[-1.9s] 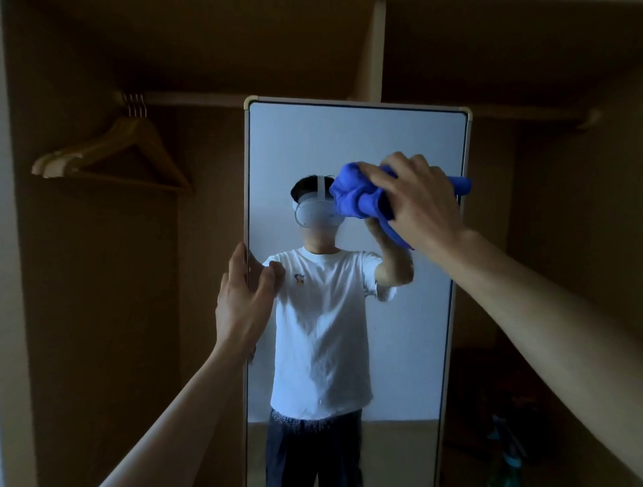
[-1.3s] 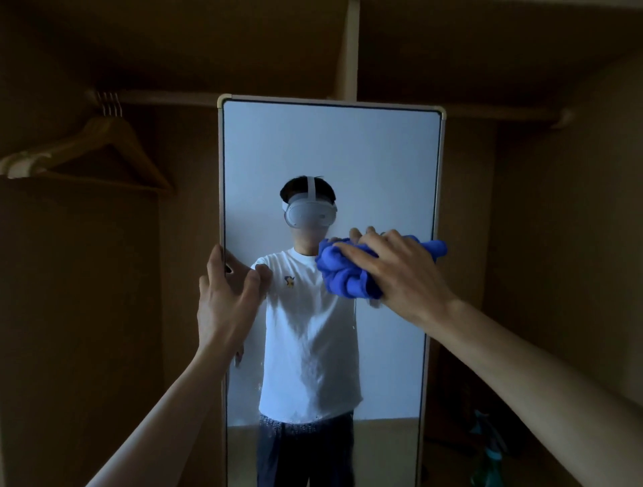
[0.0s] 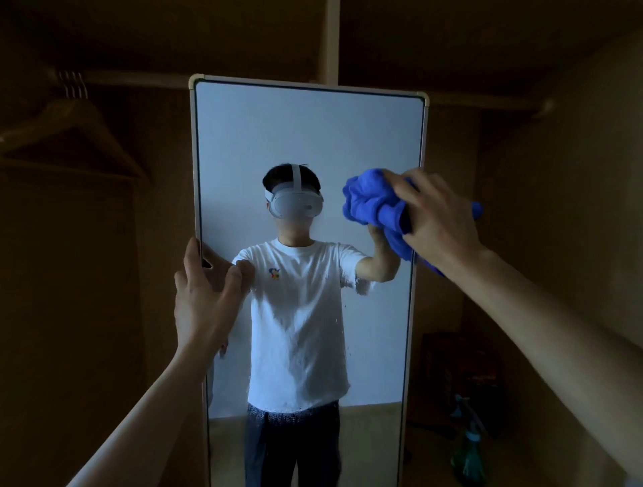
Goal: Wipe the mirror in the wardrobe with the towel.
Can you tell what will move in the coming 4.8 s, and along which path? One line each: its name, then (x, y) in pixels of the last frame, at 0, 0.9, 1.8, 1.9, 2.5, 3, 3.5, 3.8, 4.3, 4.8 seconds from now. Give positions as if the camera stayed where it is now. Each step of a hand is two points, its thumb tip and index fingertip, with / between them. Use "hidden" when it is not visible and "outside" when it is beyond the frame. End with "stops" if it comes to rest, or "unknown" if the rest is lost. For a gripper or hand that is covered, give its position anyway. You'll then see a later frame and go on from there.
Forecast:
blue towel: (384, 204) (403, 229) (227, 220) (201, 221) (266, 227) (380, 233) (384, 236) (307, 242) (233, 263) (229, 313)
left hand: (235, 266)/(194, 237) (229, 262)/(191, 232) (173, 244)/(198, 234) (170, 245)/(206, 244) (200, 250)/(194, 232) (213, 258)/(193, 236) (206, 262)/(189, 234) (191, 273)/(191, 237) (175, 268)/(197, 248) (175, 271)/(201, 263)
right hand: (392, 209)/(386, 171) (400, 214)/(415, 201) (236, 229)/(255, 198) (212, 227)/(231, 199) (272, 222)/(289, 192) (381, 208)/(396, 207) (383, 214)/(403, 207) (309, 231)/(325, 204) (250, 263)/(233, 233) (238, 316)/(216, 284)

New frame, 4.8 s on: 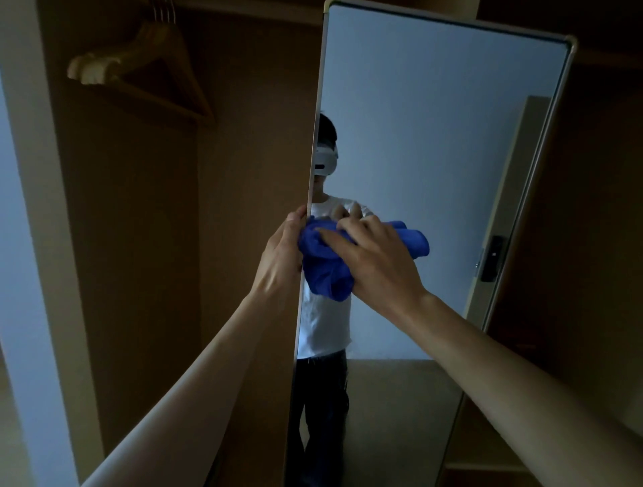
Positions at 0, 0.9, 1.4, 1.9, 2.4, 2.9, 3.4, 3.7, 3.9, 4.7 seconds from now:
blue towel: (337, 256) (350, 234) (354, 298) (387, 245) (392, 305) (426, 237) (424, 312) (442, 273) (451, 259) (487, 246)
left hand: (293, 211)/(309, 206) (292, 247)/(319, 255) (307, 266)/(309, 254) (322, 270)/(310, 257) (328, 283)/(320, 267) (335, 285)/(306, 261) (335, 286)/(298, 260) (334, 289)/(296, 262) (333, 292)/(296, 263) (333, 297)/(296, 267)
right hand: (344, 261)/(327, 227) (360, 230)/(352, 201) (358, 299)/(339, 271) (396, 240)/(387, 216) (401, 307)/(378, 282) (432, 235)/(427, 205) (426, 312)/(409, 288) (448, 270)/(440, 243) (460, 255)/(453, 226) (491, 243)/(492, 209)

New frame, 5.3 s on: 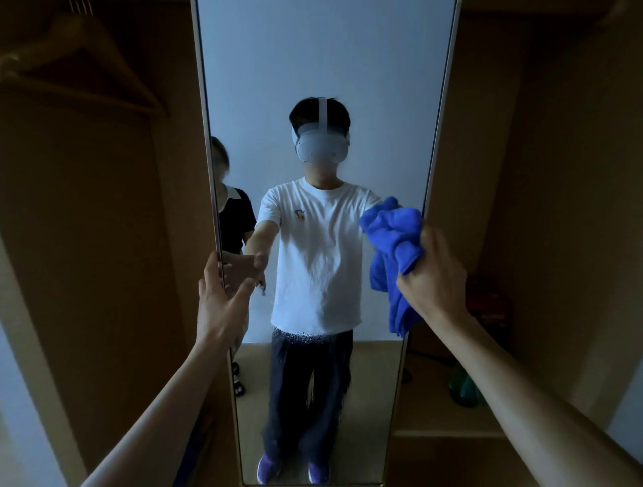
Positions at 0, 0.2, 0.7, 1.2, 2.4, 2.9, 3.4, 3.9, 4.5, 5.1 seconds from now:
blue towel: (400, 251) (410, 239) (380, 239) (281, 241) (359, 244) (402, 244) (314, 248) (228, 262) (252, 278) (254, 351)
left hand: (250, 279)/(214, 249) (253, 274)/(219, 245) (243, 277)/(223, 249) (218, 274)/(220, 246) (233, 271)/(216, 249) (239, 275)/(215, 250) (220, 279)/(214, 252) (205, 274)/(224, 261) (202, 293)/(224, 292) (204, 303)/(225, 306)
right hand: (395, 254)/(413, 231) (411, 234)/(428, 220) (374, 223)/(396, 222) (285, 254)/(299, 220) (361, 244)/(379, 221) (403, 240)/(426, 240) (316, 265)/(330, 224) (237, 267)/(249, 235) (259, 277)/(247, 251) (255, 375)/(238, 331)

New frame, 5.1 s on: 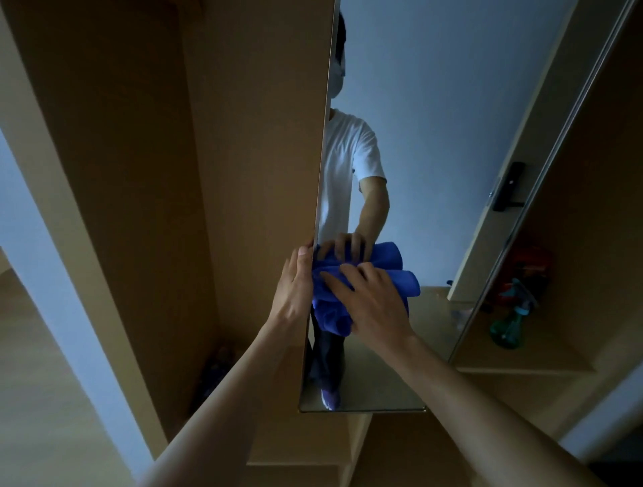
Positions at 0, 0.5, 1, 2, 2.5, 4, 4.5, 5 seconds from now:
blue towel: (344, 294) (351, 245) (356, 303) (402, 278) (420, 267) (475, 262) (466, 283) (503, 250)
left hand: (302, 243)/(324, 247) (305, 251)/(321, 251) (312, 273)/(318, 276) (342, 279)/(311, 268) (356, 285)/(315, 264) (351, 288)/(311, 264) (358, 287)/(314, 263) (366, 279)/(321, 248)
right hand: (344, 317)/(328, 274) (358, 245)/(347, 215) (360, 311)/(344, 279) (405, 285)/(388, 254) (420, 268)/(410, 238) (475, 264)/(468, 236) (475, 290)/(470, 270) (508, 252)/(523, 249)

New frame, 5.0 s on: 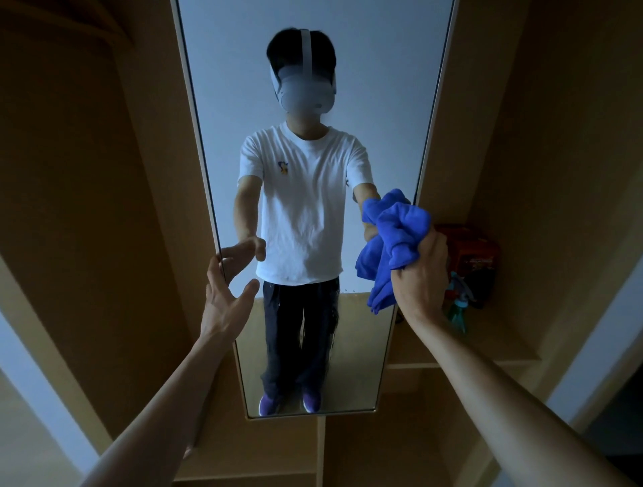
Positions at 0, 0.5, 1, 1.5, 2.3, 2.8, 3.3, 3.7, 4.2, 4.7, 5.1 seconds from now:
blue towel: (400, 243) (364, 250) (259, 256) (236, 262) (403, 244) (353, 245) (258, 257) (237, 281) (248, 296) (261, 345) (265, 326)
left hand: (258, 279)/(224, 253) (243, 298)/(229, 253) (219, 283)/(221, 247) (215, 266)/(231, 255) (232, 271)/(218, 258) (221, 276)/(221, 253) (210, 277)/(220, 253) (200, 275)/(222, 274) (203, 292)/(229, 291) (210, 294)/(232, 296) (211, 309)/(231, 310)
right hand: (402, 244)/(419, 240) (364, 253)/(380, 247) (259, 259)/(281, 238) (244, 271)/(252, 243) (401, 246)/(418, 241) (347, 245)/(365, 244) (258, 265)/(278, 246) (241, 282)/(244, 256) (253, 298)/(242, 273) (259, 359)/(246, 328) (265, 327)/(251, 303)

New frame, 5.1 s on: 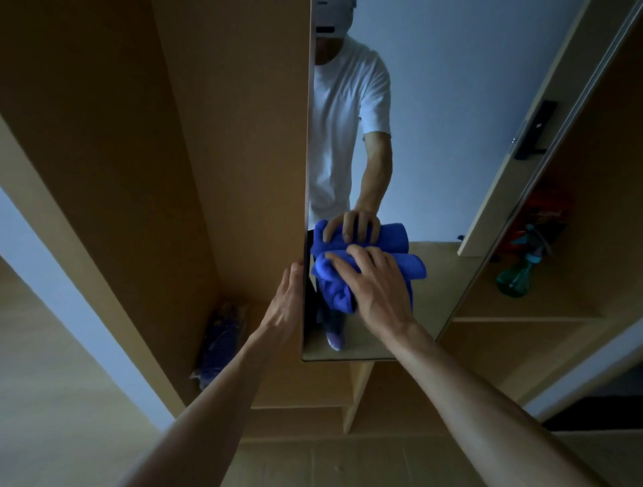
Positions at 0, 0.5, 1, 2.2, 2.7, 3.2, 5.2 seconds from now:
blue towel: (350, 277) (374, 270) (387, 288) (441, 280) (469, 253) (456, 297) (349, 271)
left hand: (298, 258)/(301, 259) (332, 279)/(303, 259) (337, 288)/(302, 259) (354, 289)/(297, 262) (344, 290)/(296, 263) (339, 290)/(294, 263) (305, 273)/(309, 261)
right hand: (349, 278)/(334, 252) (369, 273)/(354, 247) (381, 294)/(369, 266) (432, 286)/(420, 264) (459, 257)/(452, 233) (448, 310)/(435, 286) (344, 279)/(350, 261)

